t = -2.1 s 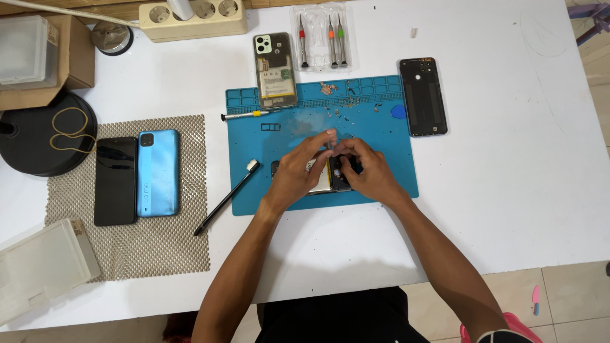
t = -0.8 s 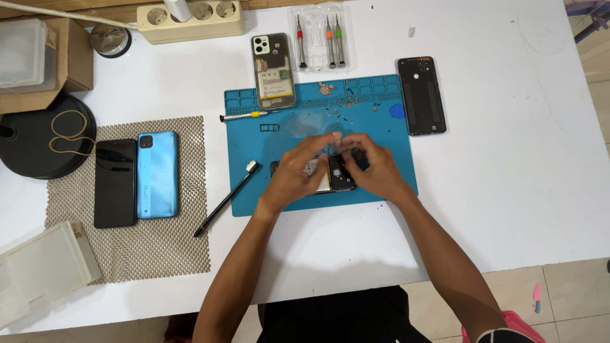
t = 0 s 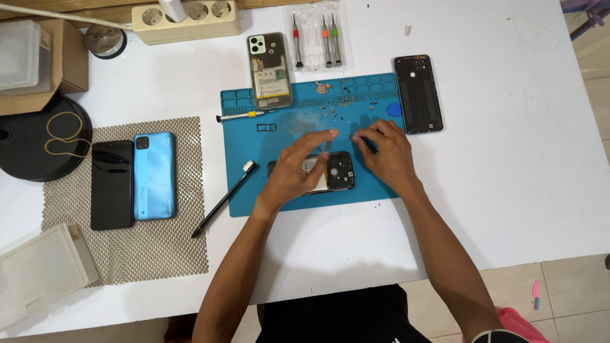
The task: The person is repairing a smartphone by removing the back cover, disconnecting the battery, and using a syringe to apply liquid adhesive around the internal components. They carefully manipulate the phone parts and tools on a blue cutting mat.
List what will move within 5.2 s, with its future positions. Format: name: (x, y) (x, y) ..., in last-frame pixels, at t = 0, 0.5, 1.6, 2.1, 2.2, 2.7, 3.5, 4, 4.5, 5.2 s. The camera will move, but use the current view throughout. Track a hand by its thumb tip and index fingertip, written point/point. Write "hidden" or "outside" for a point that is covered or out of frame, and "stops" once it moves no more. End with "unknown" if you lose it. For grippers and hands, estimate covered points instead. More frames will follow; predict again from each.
gray precision screwdriver: (328, 145) (325, 145) (322, 143) (333, 149) (333, 152) (329, 166) (336, 176) (336, 174) (334, 176) (333, 167)
left hand: (331, 155)/(336, 131) (329, 153)/(335, 131) (333, 155)/(310, 121) (340, 164)/(329, 129) (340, 165)/(334, 132) (332, 181)/(332, 149) (333, 187)/(342, 162) (333, 186)/(340, 162) (335, 185)/(344, 164) (335, 179)/(337, 151)
right hand: (356, 140)/(358, 138) (360, 138)/(366, 135) (345, 167)/(349, 150) (344, 168)/(348, 152) (342, 169)/(346, 154) (337, 184)/(339, 165) (341, 185)/(338, 163) (341, 185)/(339, 162) (339, 185)/(339, 164) (339, 185)/(339, 156)

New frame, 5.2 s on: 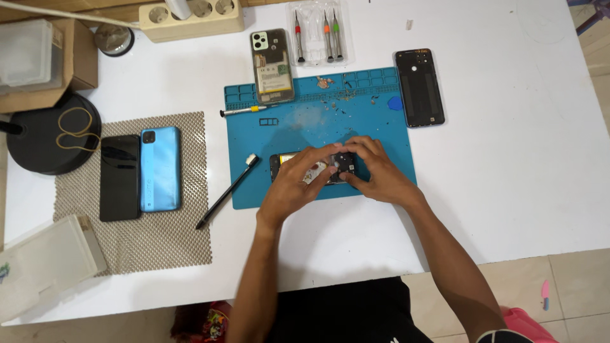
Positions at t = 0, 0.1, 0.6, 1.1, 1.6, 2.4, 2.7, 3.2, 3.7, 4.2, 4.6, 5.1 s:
gray precision screwdriver: (334, 160) (327, 157) (339, 168) (334, 166) (330, 171) (308, 133) (305, 136) (307, 135) (314, 140) (329, 133) (348, 126) (352, 127)
left hand: (335, 172)/(338, 145) (334, 167)/(331, 138) (344, 179)/(348, 156) (339, 179)/(341, 153) (334, 181)/(341, 159) (319, 145)/(294, 111) (317, 149)/(292, 115) (319, 147)/(288, 116) (325, 151)/(297, 119) (338, 144)/(316, 112) (353, 139)/(353, 106) (356, 142)/(360, 107)
right hand: (341, 179)/(340, 150) (341, 180)/(340, 151) (342, 180)/(341, 148) (341, 190)/(343, 146) (350, 167)/(356, 134) (353, 131)/(355, 128) (357, 129)/(361, 129) (351, 154)/(355, 145) (343, 161)/(345, 146) (352, 154)/(355, 139) (358, 153)/(361, 136) (363, 150)/(363, 136)

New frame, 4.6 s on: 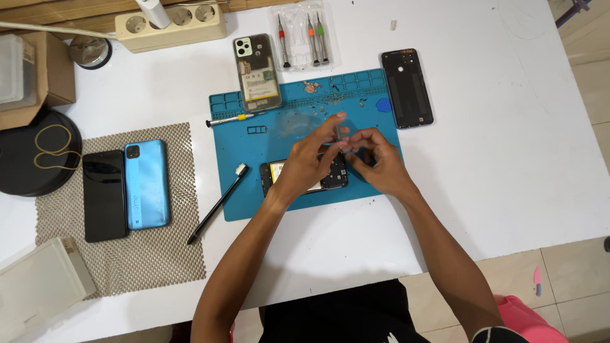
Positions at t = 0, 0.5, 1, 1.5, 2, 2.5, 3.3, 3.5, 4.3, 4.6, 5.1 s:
gray precision screwdriver: (338, 134) (343, 135) (345, 138) (351, 136) (346, 140) (350, 138) (307, 112) (305, 111) (308, 113) stops
left hand: (344, 147)/(343, 114) (347, 149)/(349, 115) (346, 153)/(354, 122) (350, 146)/(358, 125) (346, 150)/(355, 128) (352, 149)/(357, 126) (316, 122)/(306, 87) (313, 120)/(300, 85) (317, 125)/(305, 88) stops
right hand: (349, 159)/(352, 142) (355, 156)/(354, 142) (352, 157)/(353, 137) (341, 153)/(355, 116) (341, 150)/(351, 115) (344, 178)/(362, 117) (345, 149)/(350, 126) (347, 141)/(347, 134) (344, 139)/(347, 136) (343, 142)/(347, 139) (357, 138)/(366, 134)

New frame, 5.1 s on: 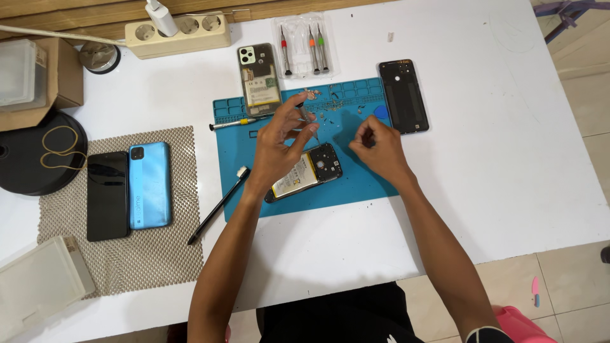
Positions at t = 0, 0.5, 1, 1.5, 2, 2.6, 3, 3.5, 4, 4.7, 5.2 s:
gray precision screwdriver: (307, 118) (308, 120) (313, 122) (313, 123) (318, 123) (334, 141) (338, 146) stops
left hand: (315, 130)/(305, 95) (316, 131)/(305, 96) (323, 132)/(303, 96) (323, 134)/(304, 99) (327, 140)/(309, 99) (338, 158)/(340, 123) (338, 161)/(345, 131) stops
right hand: (353, 142)/(362, 138) (350, 142)/(355, 137) (342, 152)/(346, 139) (341, 151)/(346, 138) (340, 149)/(344, 139) (351, 163)/(342, 145) (349, 164)/(341, 143) (344, 166)/(341, 141) (343, 167)/(340, 140) (342, 167)/(341, 147) (341, 166)/(341, 146)

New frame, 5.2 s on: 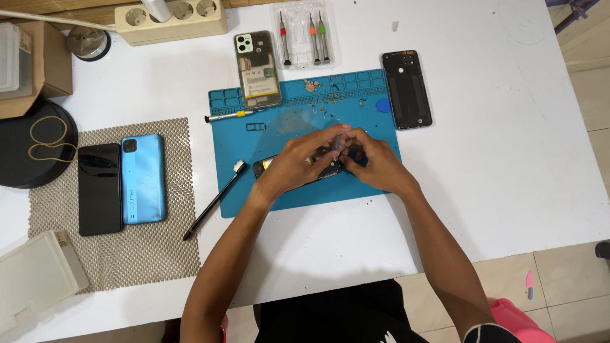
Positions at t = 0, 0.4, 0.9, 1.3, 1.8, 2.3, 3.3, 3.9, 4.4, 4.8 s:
gray precision screwdriver: (336, 142) (343, 147) (340, 152) (339, 150) (305, 116) (312, 150) (309, 143) (310, 122) (334, 142) (335, 146)
left hand: (338, 157)/(347, 126) (340, 161)/(352, 131) (338, 162)/(352, 138) (339, 160)/(349, 135) (316, 132)/(301, 91) (313, 192)/(303, 160) (315, 187)/(302, 153) (318, 131)/(320, 121) (339, 157)/(341, 124) (338, 160)/(343, 133)
right hand: (341, 162)/(342, 141) (340, 162)/(342, 140) (337, 166)/(338, 139) (335, 165)/(338, 139) (345, 155)/(345, 131) (347, 153)/(349, 128) (349, 149)/(350, 127) (341, 157)/(344, 133) (345, 153)/(348, 129) (346, 152)/(350, 130)

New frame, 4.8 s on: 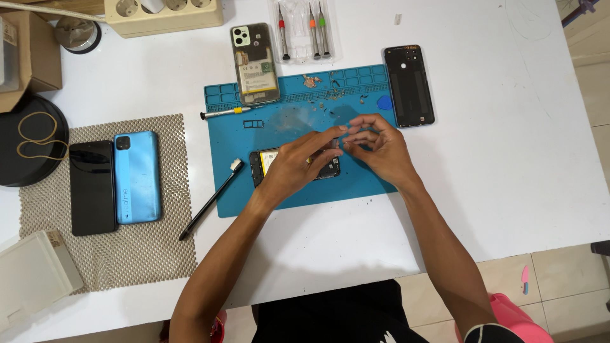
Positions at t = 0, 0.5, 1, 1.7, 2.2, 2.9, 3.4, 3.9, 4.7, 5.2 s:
gray precision screwdriver: (335, 143) (340, 150) (339, 151) (342, 154) (338, 150) (336, 151) (336, 144) (334, 144) (350, 156) (344, 155)
left hand: (339, 157)/(344, 130) (344, 162)/(346, 137) (343, 163)/(347, 139) (343, 166)/(355, 141) (341, 162)/(348, 141) (336, 165)/(346, 140) (339, 160)/(343, 127) (340, 160)/(341, 127) (350, 173)/(358, 146) (345, 166)/(358, 140)
right hand: (346, 149)/(351, 125) (346, 148)/(350, 123) (346, 148)/(350, 125) (349, 148)/(351, 124) (348, 147)/(351, 126) (350, 144)/(349, 131) (351, 140)/(350, 128) (350, 140)/(349, 128) (354, 168)/(349, 167) (353, 167)/(345, 163)

